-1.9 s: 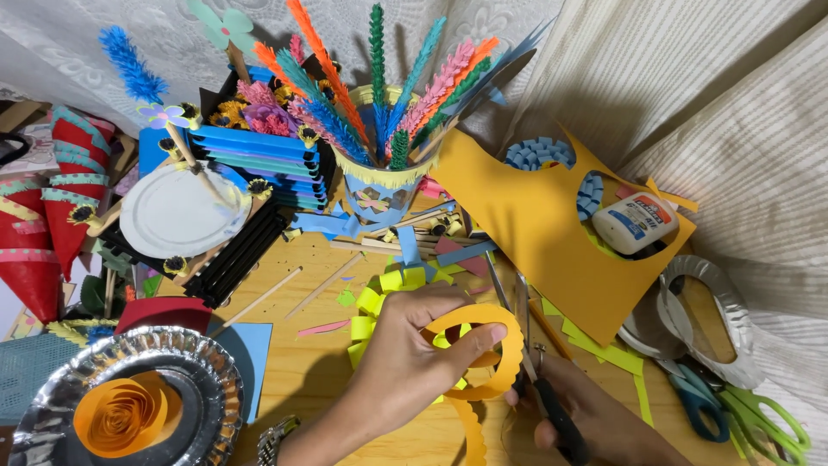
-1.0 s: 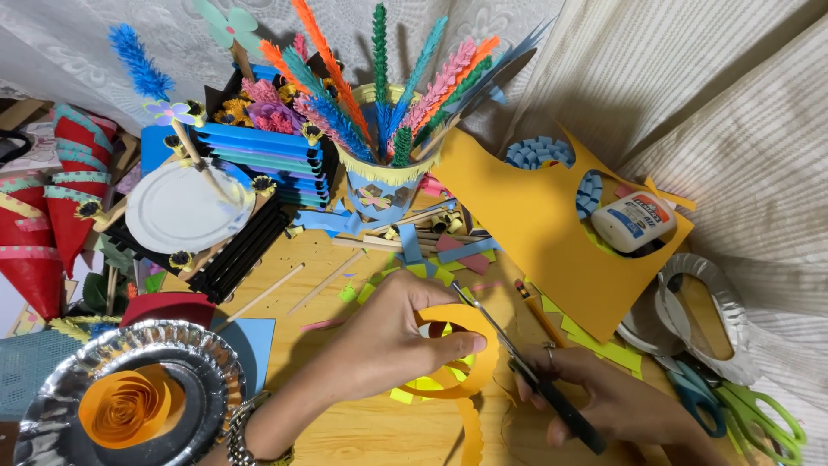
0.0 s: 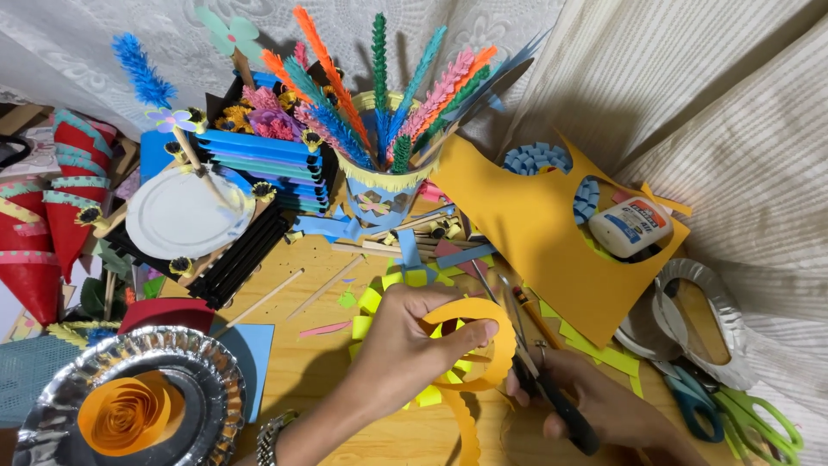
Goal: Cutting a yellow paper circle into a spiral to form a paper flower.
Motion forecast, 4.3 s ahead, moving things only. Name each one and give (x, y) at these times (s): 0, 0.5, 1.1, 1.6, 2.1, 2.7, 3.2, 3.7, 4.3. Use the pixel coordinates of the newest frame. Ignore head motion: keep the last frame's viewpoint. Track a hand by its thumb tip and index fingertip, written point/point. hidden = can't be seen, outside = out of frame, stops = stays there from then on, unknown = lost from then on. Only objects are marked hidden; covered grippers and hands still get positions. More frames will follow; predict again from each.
yellow paper spiral: (503, 351) (506, 349) (488, 357) (477, 370) (493, 353) (515, 351) (509, 350) (487, 359) (485, 360)
left hand: (496, 327)/(499, 334) (496, 319)/(474, 350) (481, 336)/(472, 357) (476, 356)/(473, 367) (492, 328)/(489, 343) (508, 322)/(495, 351) (500, 319)/(481, 352) (484, 337)/(455, 366) (481, 343)/(477, 351)
right hand: (553, 426)/(511, 394) (545, 421)/(512, 395) (538, 431)/(521, 403) (537, 448)/(534, 413) (549, 427)/(518, 402) (556, 426)/(517, 398) (536, 426)/(515, 398) (539, 434)/(522, 403) (533, 437)/(529, 406)

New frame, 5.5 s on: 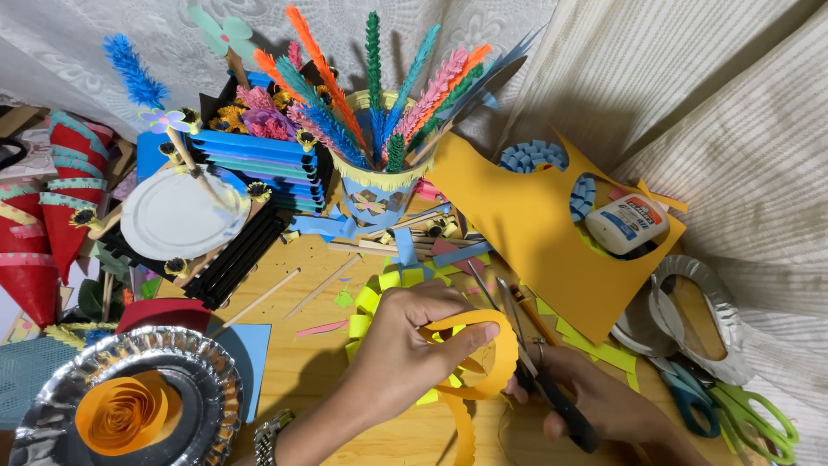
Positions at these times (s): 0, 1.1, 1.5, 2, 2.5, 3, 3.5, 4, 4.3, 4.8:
yellow paper spiral: (506, 352) (479, 365) (472, 373) (476, 361) (503, 356) (503, 353) (478, 369) (469, 374) (472, 373) (492, 350)
black-handled scissors: (525, 361) (513, 365) (509, 369) (512, 364) (524, 362) (522, 358) (511, 364) (508, 367) (508, 366) (518, 354)
left hand: (497, 325)/(495, 341) (476, 341)/(409, 353) (473, 357)/(431, 377) (476, 342)/(464, 358) (499, 334)/(500, 338) (496, 330)/(491, 344) (474, 351)/(460, 370) (471, 359)/(475, 361) (474, 358)/(478, 360) (490, 326)/(479, 352)
right hand: (556, 425)/(519, 396) (532, 438)/(520, 404) (541, 443)/(531, 410) (542, 436)/(528, 405) (560, 428)/(520, 399) (543, 419)/(516, 396) (532, 437)/(521, 405) (538, 441)/(526, 409) (535, 441)/(525, 408) (536, 427)/(515, 397)

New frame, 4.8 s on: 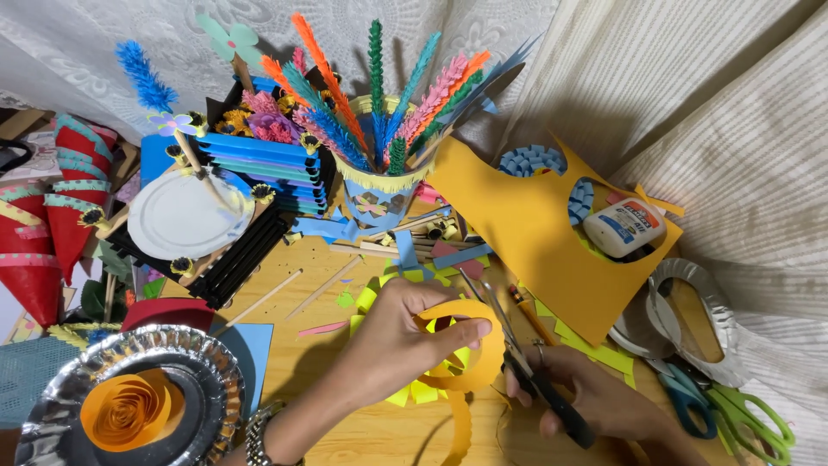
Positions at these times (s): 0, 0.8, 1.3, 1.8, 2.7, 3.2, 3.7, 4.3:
yellow paper spiral: (492, 349) (508, 348) (486, 355) (472, 368) (475, 352) (482, 349) (502, 343) (492, 348)
left hand: (489, 326)/(479, 351) (500, 321)/(501, 339) (484, 332)/(480, 347) (474, 348)/(466, 365) (475, 327)/(466, 353) (480, 325)/(461, 354) (491, 316)/(491, 330) (489, 321)/(418, 346)
right hand: (535, 425)/(515, 397) (553, 418)/(517, 396) (529, 431)/(514, 397) (538, 440)/(525, 407) (537, 433)/(519, 403) (531, 430)/(518, 401) (541, 419)/(511, 392) (526, 429)/(515, 396)

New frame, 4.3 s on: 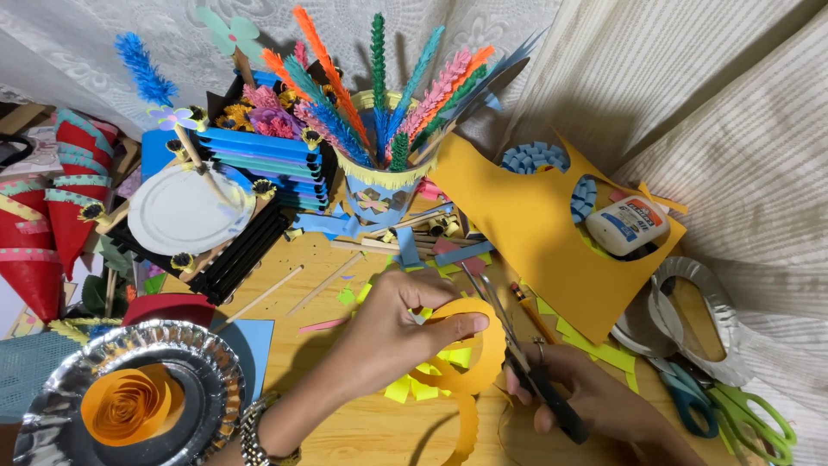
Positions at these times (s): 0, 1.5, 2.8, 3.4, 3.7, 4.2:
yellow paper spiral: (493, 346) (497, 347) (488, 345) (481, 342) (481, 348) (468, 362)
left hand: (489, 318)/(418, 343) (496, 322)/(463, 348) (487, 318)/(442, 346) (483, 317)/(411, 324) (481, 323)/(419, 338) (470, 345)/(462, 357)
right hand: (526, 426)/(515, 394) (553, 422)/(513, 395) (526, 423)/(513, 390) (531, 423)/(522, 395) (528, 427)/(519, 398) (534, 433)/(520, 403)

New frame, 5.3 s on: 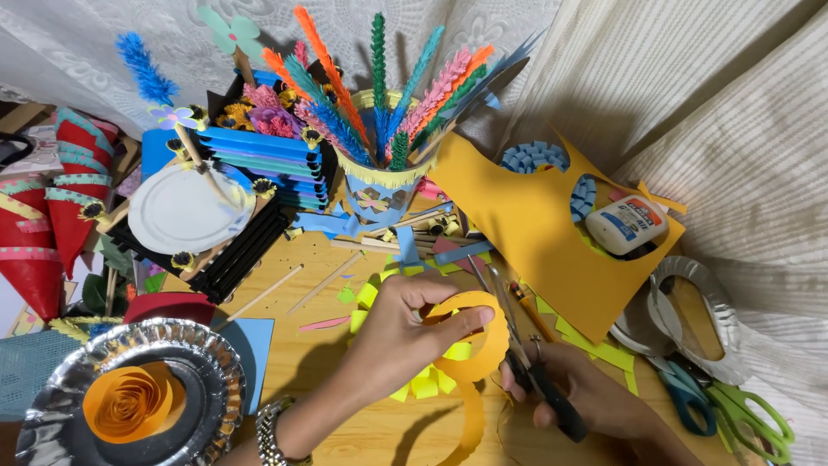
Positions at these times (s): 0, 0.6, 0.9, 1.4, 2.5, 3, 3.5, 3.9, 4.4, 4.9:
yellow paper spiral: (497, 337) (508, 338) (496, 343) (474, 356) (470, 359) (501, 339) (512, 341) (500, 342) (476, 355) (479, 346)
left hand: (493, 310)/(443, 339) (498, 308)/(491, 335) (492, 315)/(415, 336) (473, 338)/(405, 336) (472, 342)/(406, 342) (491, 312)/(495, 316) (499, 308)/(500, 330) (491, 310)/(449, 340) (477, 330)/(413, 337) (478, 325)/(463, 350)
right hand: (533, 417)/(510, 392) (510, 408)/(504, 385) (532, 414)/(507, 387) (531, 431)/(516, 401) (523, 431)/(521, 402) (538, 414)/(511, 389) (510, 409)/(507, 384) (540, 414)/(509, 387) (529, 430)/(519, 397) (533, 421)/(519, 393)

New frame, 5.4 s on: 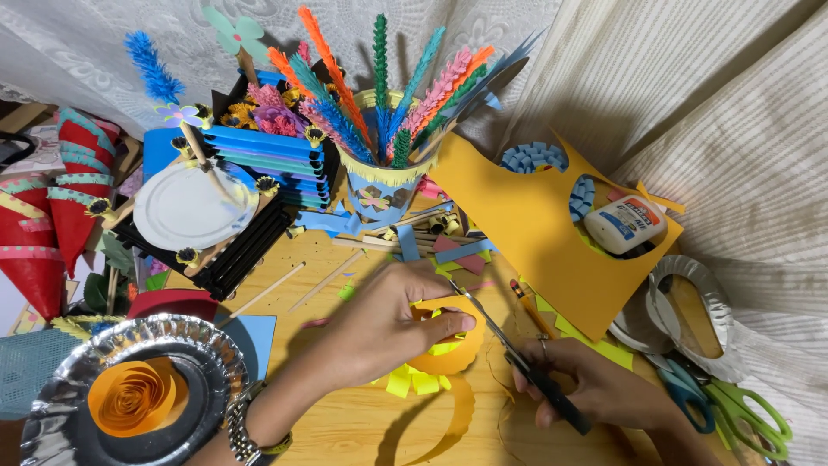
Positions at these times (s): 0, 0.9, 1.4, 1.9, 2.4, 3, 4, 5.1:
yellow paper spiral: (474, 338) (484, 328) (512, 342) (513, 341) (500, 330) (492, 326) (489, 324) (508, 329)
black-handled scissors: (508, 348) (515, 344) (527, 352) (528, 353) (523, 340) (522, 339) (519, 338) (524, 342)
left hand: (474, 318)/(409, 324) (481, 304)/(430, 327) (500, 312)/(498, 333) (501, 309)/(466, 344) (493, 302)/(476, 331) (488, 299)/(478, 323) (488, 298)/(486, 320) (495, 306)/(482, 336)
right hand: (530, 424)/(522, 393) (523, 418)/(514, 387) (548, 410)/(521, 389) (538, 406)/(516, 385) (538, 404)/(517, 382) (532, 413)/(521, 383) (536, 413)/(517, 385) (542, 404)/(511, 380)

